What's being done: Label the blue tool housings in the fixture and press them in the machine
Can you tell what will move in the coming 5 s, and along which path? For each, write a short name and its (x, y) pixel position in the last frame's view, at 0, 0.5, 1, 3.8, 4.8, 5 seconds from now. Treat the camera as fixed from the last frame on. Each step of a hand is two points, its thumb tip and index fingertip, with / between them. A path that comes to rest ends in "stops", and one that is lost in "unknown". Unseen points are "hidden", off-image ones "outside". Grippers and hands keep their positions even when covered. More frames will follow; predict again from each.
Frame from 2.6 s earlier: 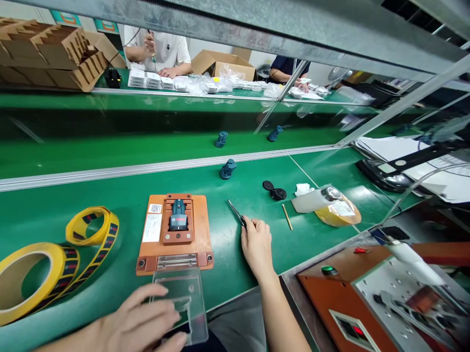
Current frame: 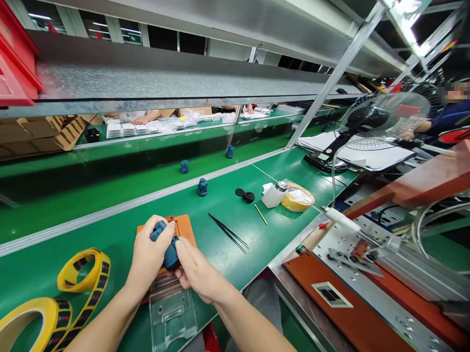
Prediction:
blue tool housing: (166, 245) (184, 235) (198, 233) (294, 313) (286, 339) (288, 334)
left hand: (176, 223)/(169, 233) (179, 220)/(180, 214) (201, 242)/(185, 215) (295, 331)/(298, 307) (269, 332)/(298, 336) (269, 323)/(299, 331)
right hand: (177, 242)/(172, 257) (183, 256)/(187, 228) (203, 255)/(204, 227) unknown

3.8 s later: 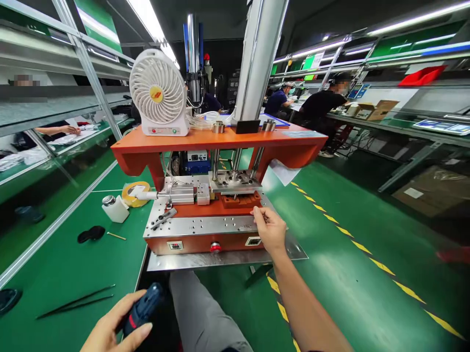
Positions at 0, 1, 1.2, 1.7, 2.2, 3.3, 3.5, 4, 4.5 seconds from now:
blue tool housing: (144, 310) (158, 331) (158, 325) (161, 325) (162, 332) (160, 319) (164, 314) (214, 296) (237, 242)
left hand: (149, 325)/(152, 295) (149, 346)/(164, 314) (149, 336)/(162, 309) (154, 336)/(166, 308) (151, 343)/(166, 312) (151, 329)/(163, 301) (157, 323)/(169, 297) (203, 306)/(216, 277) (241, 256)/(236, 228)
right hand: (255, 210)/(252, 216) (254, 210)/(252, 219) (255, 211)/(253, 218) (259, 212)/(255, 219) (259, 212)/(255, 219) (261, 214)/(256, 222) (262, 218)/(257, 224) (257, 222)/(255, 226) (255, 221)/(253, 226)

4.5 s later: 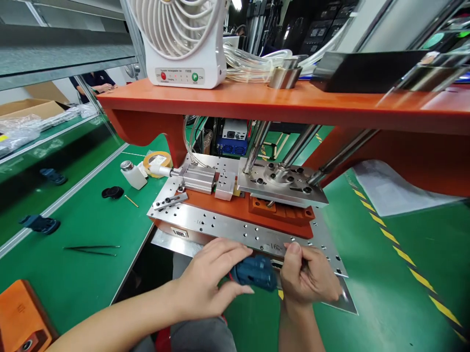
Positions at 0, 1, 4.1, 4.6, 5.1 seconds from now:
blue tool housing: (253, 273) (248, 253) hidden hidden hidden
left hand: (252, 294)/(258, 253) (252, 279)/(250, 244) unknown

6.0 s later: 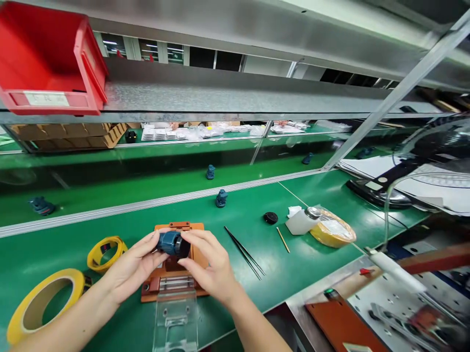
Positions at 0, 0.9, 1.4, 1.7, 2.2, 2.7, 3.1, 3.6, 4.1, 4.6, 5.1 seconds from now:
black tweezers: (244, 251) (244, 251) (244, 251) (244, 251) (244, 251) (244, 251) (241, 246) (241, 247) (243, 247) (257, 232) (158, 226)
clear hinged fixture lid: (176, 321) (176, 321) (176, 321) (176, 321) (176, 321) (178, 283) (180, 259) (178, 264) stops
blue tool housing: (169, 243) (176, 269) (175, 270) (169, 278) (181, 237) stops
round black cap: (184, 247) (191, 275) (194, 271) (183, 296) hidden hidden hidden hidden hidden hidden hidden
yellow roll of labels: (47, 307) (47, 307) (47, 307) (47, 307) (47, 307) (47, 307) (47, 307) (50, 302) (47, 301) (55, 303) (38, 313)
left hand: (160, 234)/(167, 227) (174, 248)/(174, 250) (167, 250)/(168, 255) (167, 258)/(169, 249) (144, 288)/(145, 284) unknown
right hand: (182, 259)/(182, 235) (184, 297)/(187, 256) (187, 281)/(185, 254) (171, 310)/(173, 255) (174, 256)/(174, 222) (208, 239)/(205, 226) (245, 255)/(250, 252) (246, 254)/(249, 255) (247, 253)/(250, 255) (249, 236)/(244, 233) (144, 236)/(150, 229)

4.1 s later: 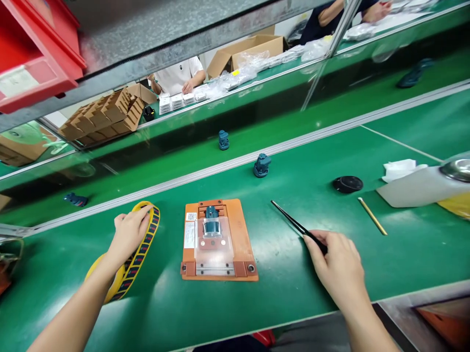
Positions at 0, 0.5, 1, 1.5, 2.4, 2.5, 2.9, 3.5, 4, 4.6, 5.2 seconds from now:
black tweezers: (300, 227) (330, 217) (160, 226) (167, 222) (224, 195) (224, 195) (224, 195) (226, 194) (260, 186) (301, 230) (301, 230)
clear hinged fixture lid: (214, 242) (214, 242) (214, 242) (214, 242) (217, 243) (217, 244) (217, 243) (216, 243) (215, 243) (221, 306) (221, 307)
yellow roll of labels: (105, 279) (110, 283) (95, 295) (98, 291) (108, 277) stops
left hand: (149, 217)/(153, 209) (151, 216)/(149, 206) (143, 247)/(141, 241) (147, 239)/(150, 237) (216, 288)/(218, 260) (215, 284)/(218, 259) (216, 282)/(219, 259) (221, 273)/(219, 240) (223, 267)/(215, 228) (216, 341)/(233, 339) (216, 326)/(234, 321)
right hand: (307, 236)/(310, 236) (315, 222)/(303, 216) (161, 232)/(170, 220) (163, 228)/(171, 223) (215, 206)/(222, 203) (215, 205)/(222, 203) (214, 206)/(222, 205) (215, 206)/(222, 205) (243, 193)/(248, 192) (264, 237)/(254, 221) (220, 236)/(208, 231)

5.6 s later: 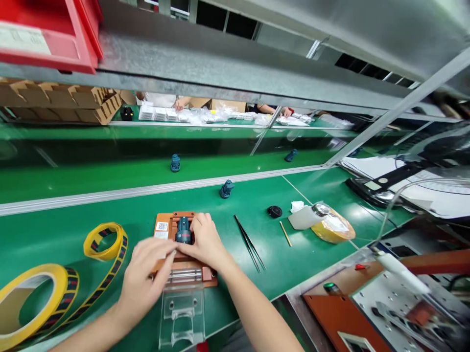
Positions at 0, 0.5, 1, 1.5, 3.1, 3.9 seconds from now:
blue tool housing: (184, 231) (205, 230) (214, 248) (199, 250) (287, 282) (364, 334)
blue tool housing: (175, 162) (175, 162) (175, 162) (175, 162) (187, 161) (259, 194)
left hand: (168, 271)/(178, 260) (194, 213)/(194, 200) (207, 224)/(207, 211) (208, 223)/(200, 233) (192, 161)/(189, 155) (274, 218)/(266, 205)
right hand: (176, 247)/(189, 230) (206, 244)/(204, 226) (222, 232)/(206, 241) (206, 245)/(194, 253) (275, 296)/(276, 272) (312, 323)/(352, 314)

